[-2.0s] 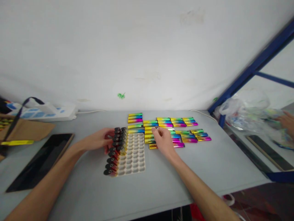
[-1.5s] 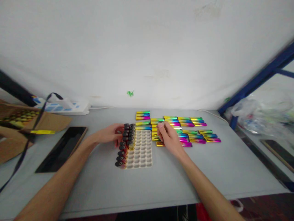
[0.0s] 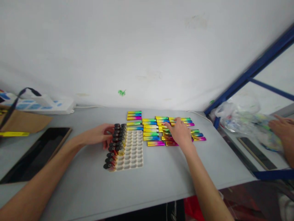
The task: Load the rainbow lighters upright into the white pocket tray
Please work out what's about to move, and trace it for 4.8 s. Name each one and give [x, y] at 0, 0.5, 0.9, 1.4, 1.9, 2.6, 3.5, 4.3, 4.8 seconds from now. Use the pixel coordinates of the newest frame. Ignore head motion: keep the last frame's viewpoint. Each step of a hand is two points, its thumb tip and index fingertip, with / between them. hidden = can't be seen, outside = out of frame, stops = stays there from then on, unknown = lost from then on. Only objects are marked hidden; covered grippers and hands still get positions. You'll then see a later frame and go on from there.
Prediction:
rainbow lighter: hidden hidden hidden [178, 119] [155, 121] [146, 131] [149, 135] [130, 148] [119, 157]
right hand: [167, 123]/[174, 122] [170, 124]/[179, 120] [164, 124]/[177, 117] [169, 117]/[172, 114] [154, 120]/[155, 110] [141, 129]/[148, 140] [145, 133]/[150, 142] [129, 143]/[137, 153] [115, 162]/[123, 158]

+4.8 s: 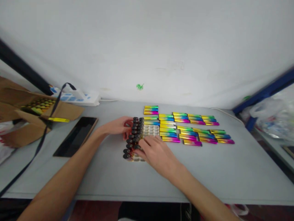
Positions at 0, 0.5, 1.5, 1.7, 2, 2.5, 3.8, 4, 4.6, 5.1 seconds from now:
rainbow lighter: hidden hidden hidden [175, 113] [175, 113] [180, 106] [170, 127] [168, 127] [146, 152] [136, 152]
right hand: [134, 152]/[140, 150] [168, 126]/[170, 130] [167, 120]/[180, 118] [166, 121]/[176, 117] [168, 120]/[176, 115] [183, 106]/[176, 100] [165, 125]/[171, 134] [163, 123]/[169, 134] [145, 149]/[153, 156] [132, 158]/[141, 155]

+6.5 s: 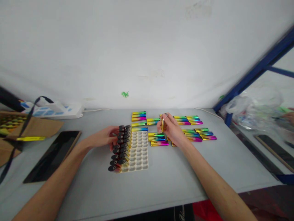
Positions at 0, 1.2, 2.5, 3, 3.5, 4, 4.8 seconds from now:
rainbow lighter: [163, 124] [162, 126] [125, 174] [123, 173] [126, 166] stops
left hand: [119, 144]/[128, 138] [118, 143]/[129, 137] [124, 142]/[132, 132] [124, 143]/[132, 133] [122, 144]/[130, 136] [120, 144]/[129, 137] [118, 145]/[128, 139]
right hand: [163, 114]/[161, 119] [158, 125]/[164, 132] [129, 175]/[132, 170] [123, 175]/[130, 168] [150, 149]/[155, 150] [172, 115]/[171, 118] [185, 113]/[184, 109]

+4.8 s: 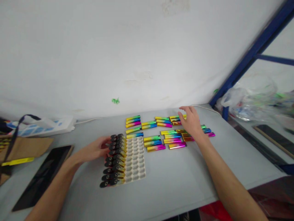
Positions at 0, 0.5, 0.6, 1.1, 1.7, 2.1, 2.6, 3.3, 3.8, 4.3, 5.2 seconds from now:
white pocket tray: [131, 160] [131, 160] [131, 160] [131, 154] [131, 151] [130, 150] [130, 149] [130, 149] [130, 147] [131, 137] [132, 136]
bunch of rainbow lighters: [134, 126] [134, 126] [134, 126] [134, 126] [133, 124] [133, 125] [136, 125] [146, 127] [154, 129] stops
rainbow lighter: hidden hidden hidden hidden hidden hidden hidden hidden [192, 156] [203, 159] [203, 159]
left hand: [113, 155]/[123, 147] [102, 188]/[104, 150] [109, 198]/[106, 154] [127, 171]/[119, 150] [129, 166]/[122, 147] [127, 166]/[121, 147] [127, 165]/[121, 150] [127, 164]/[121, 149] [127, 161]/[120, 147] [130, 149]/[122, 139] [113, 114]/[119, 114]
right hand: [180, 112]/[178, 109] [136, 159]/[135, 144] [131, 170]/[129, 148] [131, 167]/[128, 147] [131, 125]/[128, 122] [125, 129]/[120, 126] [127, 129]/[122, 126] [143, 128]/[138, 124] [146, 133]/[141, 126] [196, 106]/[194, 107] [186, 110]/[191, 108]

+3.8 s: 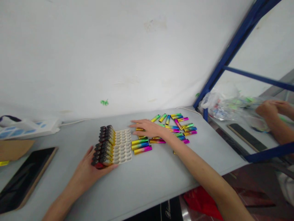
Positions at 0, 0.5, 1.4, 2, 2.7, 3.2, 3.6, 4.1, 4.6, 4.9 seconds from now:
white pocket tray: [118, 147] [119, 138] [120, 137] [122, 138] [119, 139] stops
rainbow lighter: hidden hidden [175, 113] [176, 109] [168, 110] [156, 112] [144, 113] [135, 122] [122, 119] [119, 119]
rainbow lighter: [175, 153] [181, 154] stops
left hand: [114, 162]/[107, 148] [117, 150]/[110, 140] [101, 115]/[108, 115] [116, 125]/[106, 116] [115, 128]/[112, 117] unknown
right hand: [134, 133]/[129, 127] [180, 109]/[179, 109] [173, 113]/[178, 110] [175, 111]/[175, 105] [167, 111]/[167, 106] [154, 113]/[155, 110] [139, 110]/[145, 120] [132, 121]/[138, 128] [121, 121]/[123, 124] [118, 119]/[126, 123]

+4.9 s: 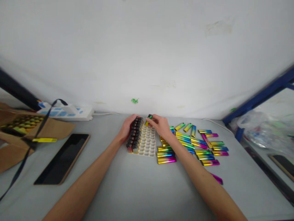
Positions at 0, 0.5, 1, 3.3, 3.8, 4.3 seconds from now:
rainbow lighter: hidden hidden hidden [174, 132] [169, 134] [153, 127]
right hand: [146, 118]/[152, 124] [144, 124]/[147, 125] [146, 125]/[149, 126] [167, 128]/[170, 139] [161, 130]/[164, 137] [149, 126]/[155, 131]

